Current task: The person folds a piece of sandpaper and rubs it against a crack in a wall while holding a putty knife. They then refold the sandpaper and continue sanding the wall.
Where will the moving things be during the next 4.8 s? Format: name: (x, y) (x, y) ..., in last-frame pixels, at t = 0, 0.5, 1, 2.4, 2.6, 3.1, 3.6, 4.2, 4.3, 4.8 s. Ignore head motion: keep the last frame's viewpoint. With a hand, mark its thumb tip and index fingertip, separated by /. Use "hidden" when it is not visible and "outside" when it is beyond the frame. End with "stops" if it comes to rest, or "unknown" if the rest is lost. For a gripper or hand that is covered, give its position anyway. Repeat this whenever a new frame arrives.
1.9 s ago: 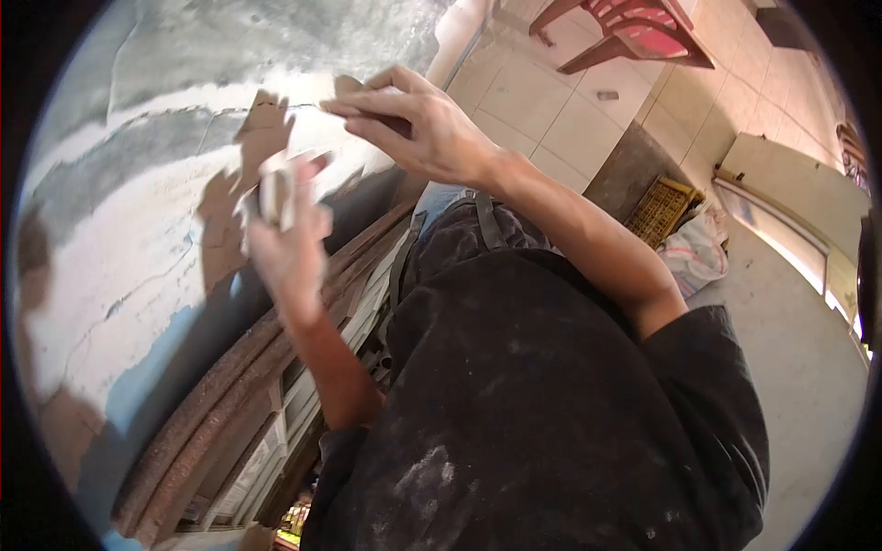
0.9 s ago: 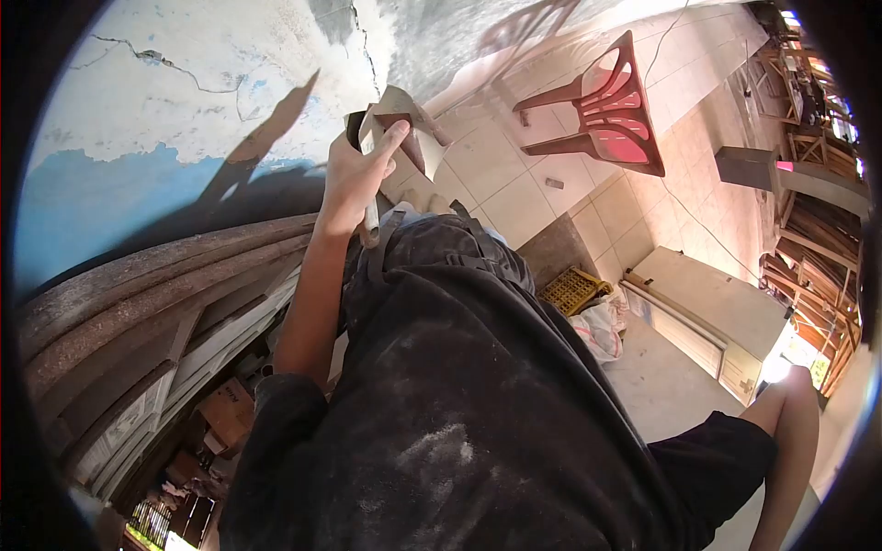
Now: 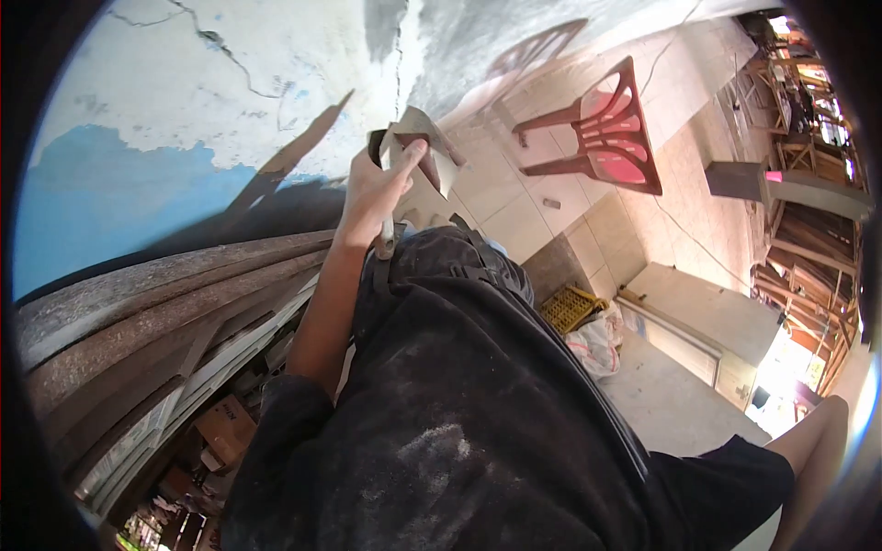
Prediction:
folded sandpaper piece: (430, 149) (424, 140) (432, 116) (417, 45) (410, 36) (417, 63) (428, 54) (424, 59) (436, 71) (433, 64)
putty knife with spare sandpaper: (382, 165) (376, 156) (392, 136) (204, 101) (205, 99) (209, 100) (208, 101) (215, 90) (210, 94) (140, 118)
left hand: (423, 146)/(416, 150) (415, 135)/(410, 143) (430, 128)/(425, 131) (207, 30)/(197, 49) (203, 31)/(198, 53) (208, 32)/(200, 52) (208, 28)/(204, 53) (226, 23)/(212, 44) (225, 26)/(209, 46) (102, 58)/(130, 56)
right hand: (637, 430)/(614, 422) (594, 321)/(571, 312) (423, 161)/(442, 105) (385, 57)/(410, 26) (380, 60)/(405, 30) (391, 73)/(417, 49) (432, 53)/(443, 43) (437, 59)/(414, 66) (436, 64)/(414, 69) (438, 62)/(407, 69)

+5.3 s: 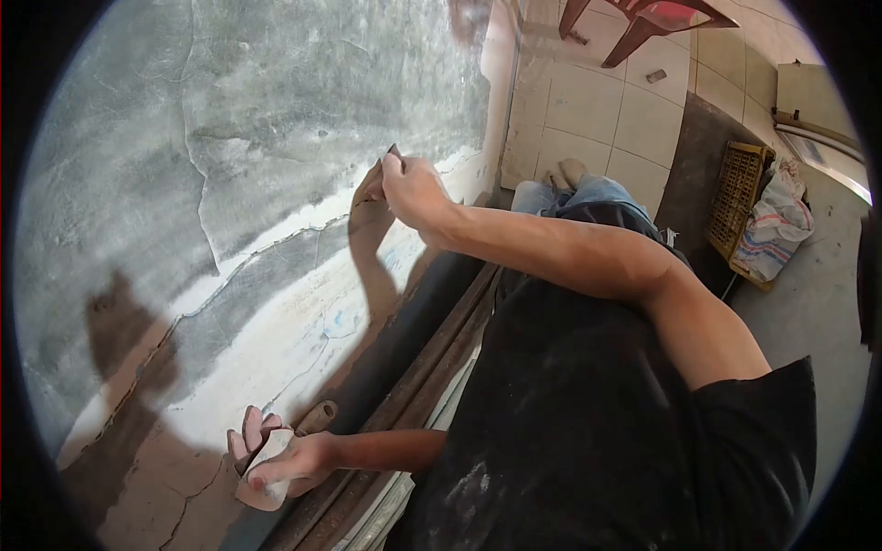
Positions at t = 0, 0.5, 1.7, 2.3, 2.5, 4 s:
folded sandpaper piece: (393, 157) (383, 167) (397, 166) (382, 170) (357, 188) (386, 164)
left hand: (247, 477)/(238, 454) (244, 477)/(238, 443) (244, 481)/(233, 427) stops
right hand: (392, 155)/(384, 181) (381, 166)/(373, 198) (392, 173)/(391, 188) (379, 166)/(371, 195) (369, 184)/(365, 192) (379, 192)/(386, 161)

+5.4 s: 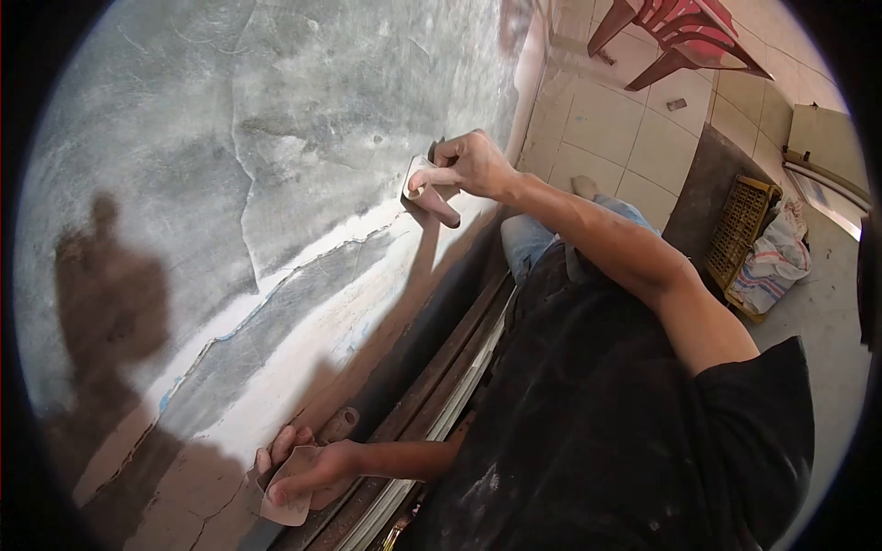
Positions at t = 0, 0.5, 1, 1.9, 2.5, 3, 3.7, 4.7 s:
folded sandpaper piece: (427, 193) (405, 211) (430, 197) (438, 193) (421, 209) (417, 216) (405, 212) (428, 191)
right hand: (411, 187)/(446, 178) (401, 202)/(444, 188) (413, 191)/(454, 179) (420, 189)/(462, 183) (403, 191)/(448, 195) (405, 197)/(447, 206) (399, 195)/(436, 200) (407, 175)/(447, 184)

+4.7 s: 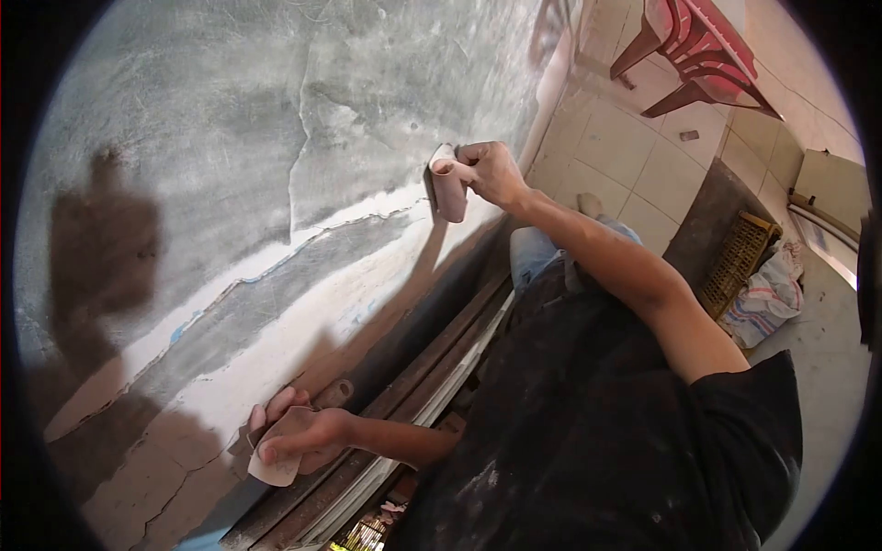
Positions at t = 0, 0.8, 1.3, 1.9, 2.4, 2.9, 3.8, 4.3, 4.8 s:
folded sandpaper piece: (448, 183) (444, 191) (449, 195) (443, 190) (449, 188) (432, 181) (419, 195) (436, 191) (427, 190)
putty knife with spare sandpaper: (291, 437) (289, 437) (291, 433) (294, 434) (297, 425) (300, 420) stops
left hand: (258, 460)/(255, 407) (260, 456)/(261, 407) (259, 456)/(255, 404) (265, 461)/(252, 402) (270, 451)/(253, 399) (269, 447)/(255, 411) (270, 446)/(247, 400) (267, 451)/(248, 407) (267, 453)/(251, 411)
right hand: (431, 165)/(465, 179) (435, 175)/(467, 174) (444, 173)/(455, 174) (436, 176)/(456, 189) (440, 173)/(465, 188) (433, 168)/(462, 184) (424, 186)/(457, 199) (426, 181)/(459, 200) (427, 180)/(461, 193)

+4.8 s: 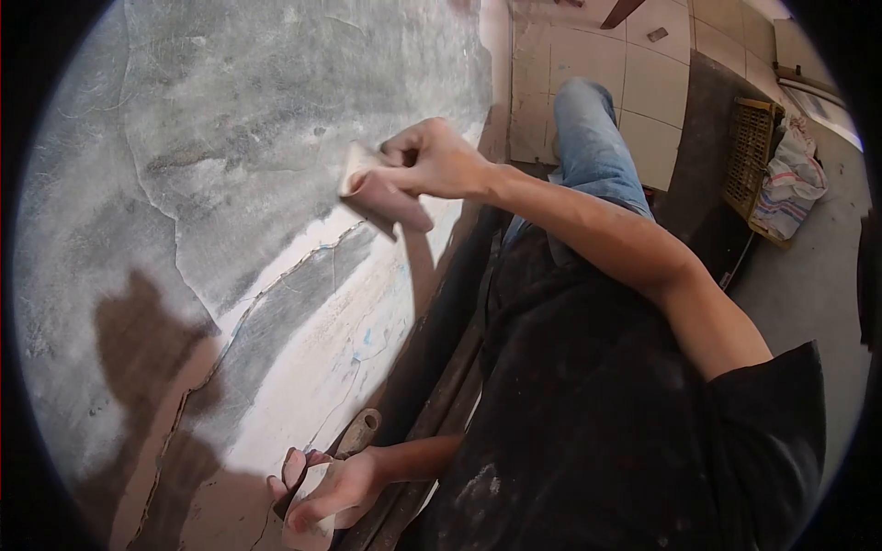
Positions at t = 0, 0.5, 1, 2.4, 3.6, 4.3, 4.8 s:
folded sandpaper piece: (378, 191) (397, 193) (405, 180) (365, 195) (412, 178) (382, 188) (386, 198)
left hand: (295, 531)/(274, 490) (295, 529)/(275, 482) (293, 524)/(267, 475) stops
right hand: (372, 181)/(419, 179) (388, 183)/(430, 184) (386, 172)/(423, 175) (364, 205)/(386, 148) (407, 157)/(423, 158) (415, 215)/(388, 174) (379, 278)/(385, 174)

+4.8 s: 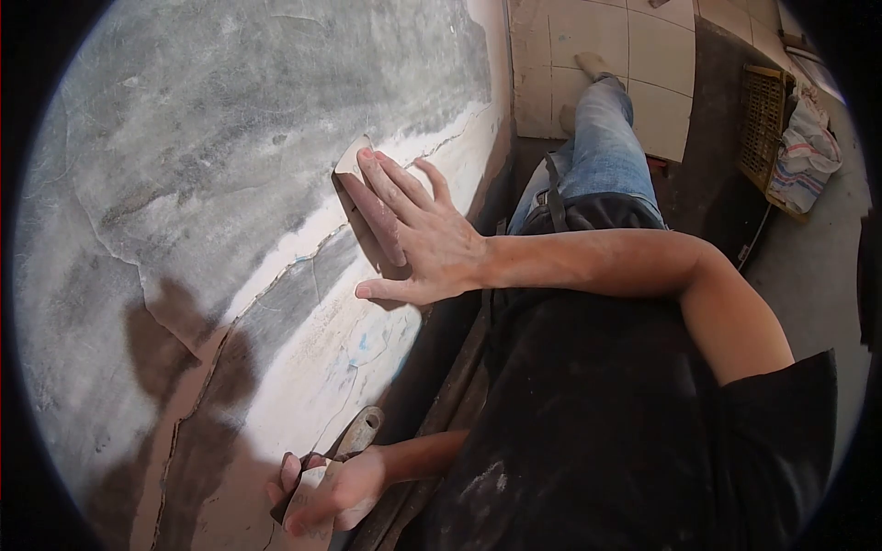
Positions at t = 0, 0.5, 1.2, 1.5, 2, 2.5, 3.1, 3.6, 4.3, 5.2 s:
folded sandpaper piece: (367, 197) (361, 170) (335, 202) (335, 193) (331, 193) (358, 172) (386, 137) (395, 132) (416, 131) (396, 134)
left hand: (289, 535)/(270, 481) (292, 533)/(267, 480) (293, 532)/(276, 473) (294, 527)/(284, 477) (298, 531)/(283, 475) (300, 534)/(279, 478) (300, 534)/(279, 473) (299, 537)/(276, 473) (299, 535)/(278, 471) (316, 531)/(271, 490)
right hand: (366, 283)/(363, 171) (329, 242)/(368, 162) (302, 270)/(353, 157) (296, 255)/(359, 148) (294, 255)/(360, 162) (304, 201)/(379, 144) (330, 148)/(406, 112) (338, 141)/(408, 114) (382, 129)/(431, 122) (332, 165)/(402, 125)

